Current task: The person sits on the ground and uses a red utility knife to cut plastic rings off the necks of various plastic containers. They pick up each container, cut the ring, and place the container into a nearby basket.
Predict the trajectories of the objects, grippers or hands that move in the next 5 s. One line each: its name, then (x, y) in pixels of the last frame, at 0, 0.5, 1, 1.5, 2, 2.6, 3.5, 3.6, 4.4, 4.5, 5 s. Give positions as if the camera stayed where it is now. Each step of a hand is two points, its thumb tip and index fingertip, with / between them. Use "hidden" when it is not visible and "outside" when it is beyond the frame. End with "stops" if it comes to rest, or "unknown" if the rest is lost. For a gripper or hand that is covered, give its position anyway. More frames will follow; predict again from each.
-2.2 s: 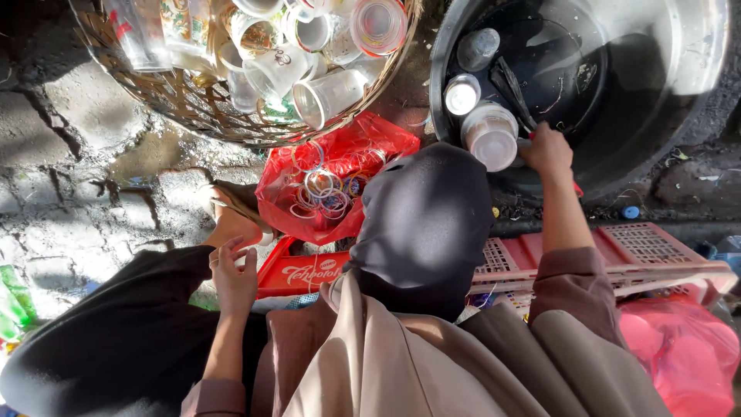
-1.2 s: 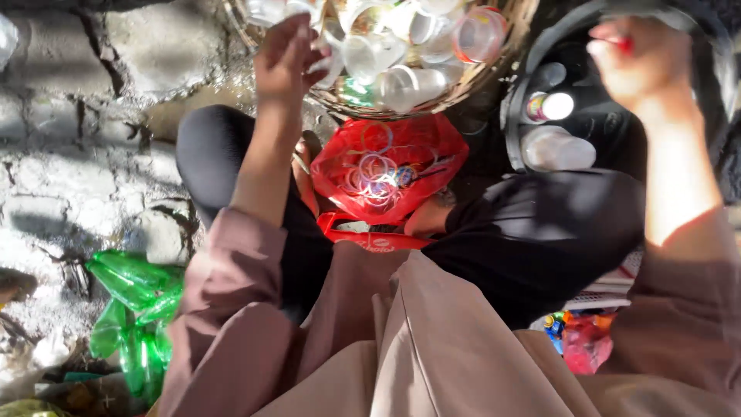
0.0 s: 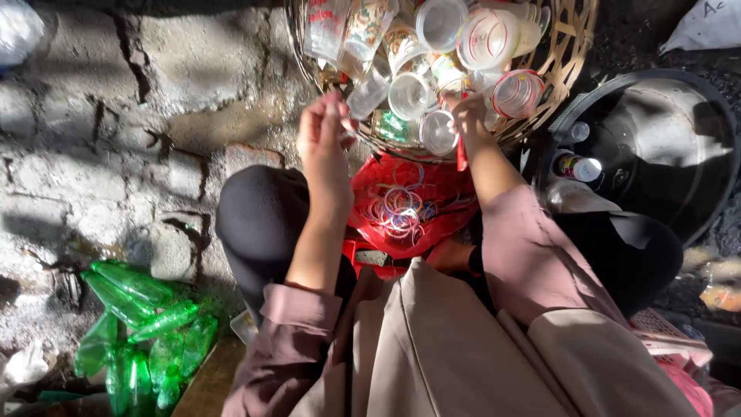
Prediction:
red utility knife: (462, 137) (525, 145) (536, 184) (536, 198) (505, 234) (481, 232) (470, 243) (470, 243) (594, 220) (591, 214) (553, 157)
stack of cups with green label: (454, 83) (479, 123) (491, 172) (490, 202) (449, 217) (436, 228) (410, 245) (408, 244) (365, 101) (368, 115) (368, 115)
thick stack of clear cups: (496, 37) (496, 37) (496, 37) (496, 37) (496, 37) (496, 37) (496, 37) (496, 37) (496, 37) (502, 46) (403, 65)
left hand: (339, 108)/(347, 98) (450, 169)/(435, 116) (460, 188)/(450, 152) (461, 236)/(460, 202) (462, 239)/(445, 183) (439, 262)/(448, 204) (402, 271)/(412, 242) (398, 270)/(404, 247) (443, 113)/(437, 75) (476, 106)/(481, 81) (398, 94)/(385, 83)
right hand: (447, 91)/(459, 105) (510, 116)/(511, 126) (513, 158)/(520, 156) (519, 167)/(518, 163) (477, 223)/(478, 219) (447, 253)/(460, 204) (447, 267)/(452, 218) (453, 272)/(453, 223) (578, 199)/(582, 184) (575, 198)/(575, 179) (558, 129)/(557, 125)

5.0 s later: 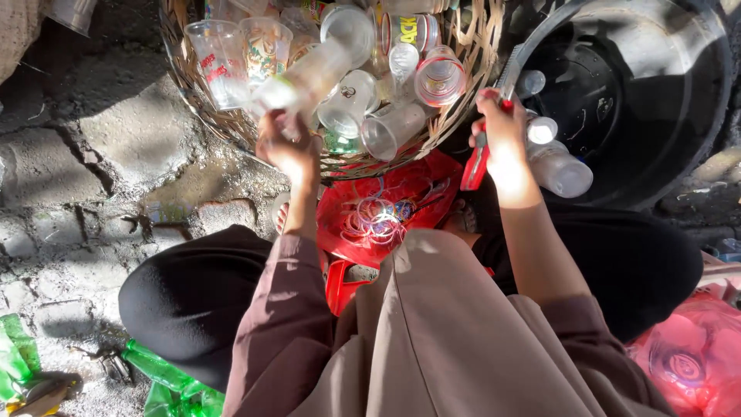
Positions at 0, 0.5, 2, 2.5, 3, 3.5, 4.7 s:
red utility knife: (489, 127) (472, 48) (454, 154) (434, 180) (416, 208) (430, 251) (417, 278)
thick stack of clear cups: (303, 81) (291, 102) (307, 120) (325, 146) (310, 162) (310, 162) hidden
clear plastic cup with pale rim: hidden outside (386, 122) (379, 160) (328, 181) (386, 245) (371, 257)
clear plastic cup with yellow rim: hidden outside (420, 127) (407, 168) (381, 186) (358, 239) (358, 239)
frosted clear plastic cup: hidden outside (401, 131) (392, 173) (361, 194) (379, 239) (379, 239)
left hand: (311, 111)/(291, 106) (299, 136)/(259, 120) (378, 146)/(355, 101) (321, 174)/(277, 156) (333, 201)/(290, 183) (399, 261)/(398, 246) (378, 278)/(393, 274)
right hand: (483, 96)/(482, 91) (452, 21)/(455, 23) (424, 141)/(431, 142) (407, 160)/(414, 158) (391, 169)/(394, 171) (404, 241)/(401, 232) (409, 280)/(418, 266)

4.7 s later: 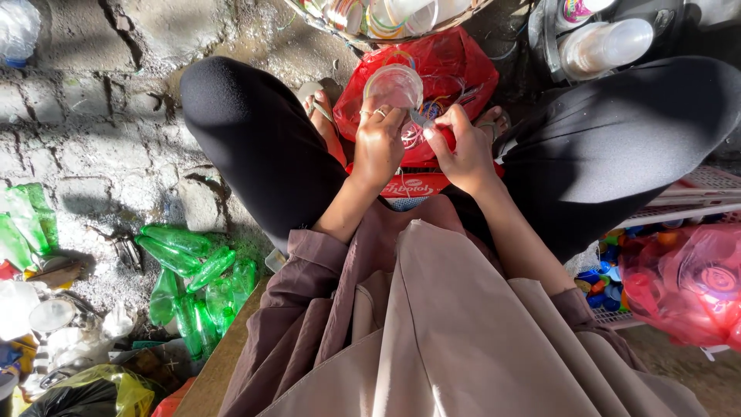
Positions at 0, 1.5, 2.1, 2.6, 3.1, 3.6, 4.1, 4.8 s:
red utility knife: (438, 132) (461, 133) (494, 130) (467, 126) (468, 127) (463, 132) (459, 138) (462, 115)
clear plastic cup with pale rim: (393, 95) (422, 124) (411, 113) (412, 119) (409, 120) (405, 132) (400, 141) (410, 114)
left hand: (397, 121)/(414, 116) (437, 143)/(414, 97) (439, 142)/(418, 104) (432, 153)/(427, 116) (429, 150)/(421, 131) (425, 161)/(418, 142) (412, 165)/(427, 128) (423, 129)/(424, 83)
right hand: (429, 130)/(440, 122) (456, 116)/(450, 82) (455, 125)/(440, 92) (448, 127)/(442, 105) (453, 124)/(436, 97) (448, 131)/(435, 109) (443, 133)/(428, 110) (456, 110)/(450, 97)

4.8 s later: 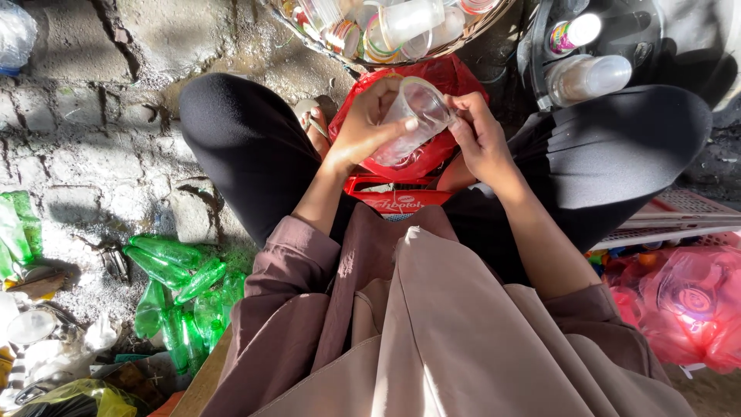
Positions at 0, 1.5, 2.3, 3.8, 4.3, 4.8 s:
red utility knife: (459, 125) (454, 137) (451, 138) (448, 142) (440, 145) (439, 145)
clear plastic cup with pale rim: (409, 122) (399, 130) (398, 137) (391, 144) (388, 155) (389, 164)
left hand: (421, 137)/(422, 93) (418, 161)/(418, 124) (410, 165)/(414, 133) (407, 173)/(418, 137) (401, 180)/(416, 152) (386, 170)/(414, 151)
right hand: (453, 119)/(447, 107) (441, 138)/(431, 116) (437, 133)/(424, 115) (436, 142)/(423, 120) (435, 144)/(428, 128) (433, 147)/(423, 130)

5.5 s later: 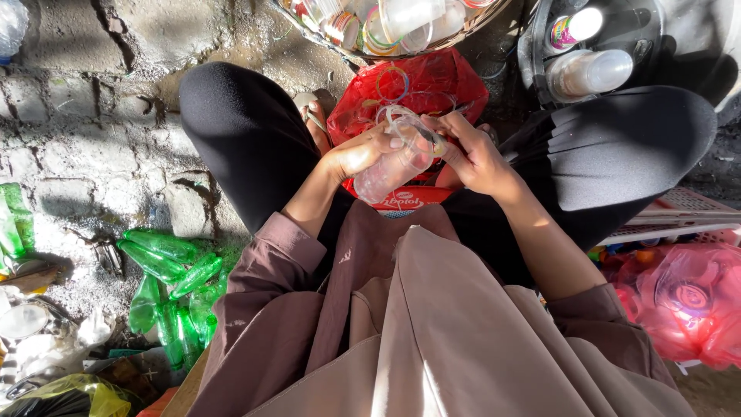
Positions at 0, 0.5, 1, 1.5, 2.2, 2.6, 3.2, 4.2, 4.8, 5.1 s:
red utility knife: (438, 142) (432, 143) (439, 149) (435, 146) (430, 143) (441, 117) hidden hidden (498, 132) (497, 146)
clear plastic cup with pale rim: (393, 161) (390, 169) (396, 174) (390, 158) (379, 100) (393, 77) outside hidden (580, 38) (580, 38)
frosted clear plastic cup: (412, 13) (412, 13) (412, 13) (412, 13) (412, 13) (412, 13) (412, 13) (415, 25) (437, 101) (443, 112)
left hand: (399, 138)/(416, 144) (399, 139)/(413, 157) (411, 136)/(419, 159) (418, 140)/(407, 145) (373, 75)/(377, 80) (368, 74)/(363, 56) (360, 71)/(358, 67) (387, 33)/(392, 35) (394, 123)/(401, 123) (403, 137)/(407, 127)
right hand: (437, 145)/(424, 122) (430, 152)/(410, 133) (430, 133)/(428, 141) (399, 125)/(405, 126) (416, 106)/(400, 113) (418, 99)/(420, 98) outside unknown

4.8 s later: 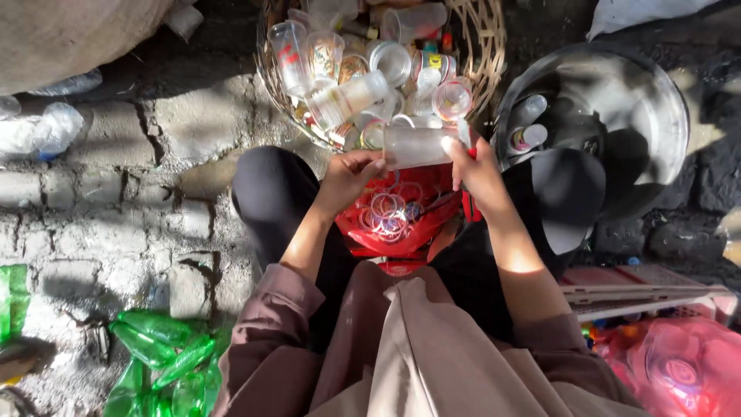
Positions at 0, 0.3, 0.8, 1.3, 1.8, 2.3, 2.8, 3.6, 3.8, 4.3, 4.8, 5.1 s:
red utility knife: (469, 171) (470, 183) (481, 190) (504, 181) (458, 166) (432, 163) (416, 160) (414, 179) (412, 177) (414, 178) (419, 184) (419, 188)
clear plastic cup with yellow rim: (374, 136) (374, 136) (374, 136) (377, 142) (371, 136) (355, 135) (369, 154) (383, 166) (381, 165) (380, 169) (384, 179) (383, 184)
frosted clear plastic cup: (418, 146) (424, 154) (434, 164) (459, 146) (424, 118) (410, 121) (391, 125) stops
left hand: (383, 162)/(389, 162) (391, 174)/(394, 167) (397, 180)/(402, 172) (347, 151)/(347, 149) (362, 148)/(359, 144) (361, 152)/(363, 147) (383, 155)/(380, 157) (396, 175)/(394, 183) (392, 177)/(395, 186) (397, 180)/(384, 168) (406, 199)/(393, 171) (404, 206)/(392, 190)
right hand: (447, 139)/(451, 136) (456, 143)/(453, 148) (461, 154)/(461, 164) (485, 152)/(487, 144) (448, 133)/(451, 132) (416, 131)/(425, 136) (415, 157)/(406, 151) (409, 187)/(407, 170) (408, 186)/(404, 167) (412, 177)/(405, 166) (418, 189)/(405, 166) (417, 194)/(406, 174)

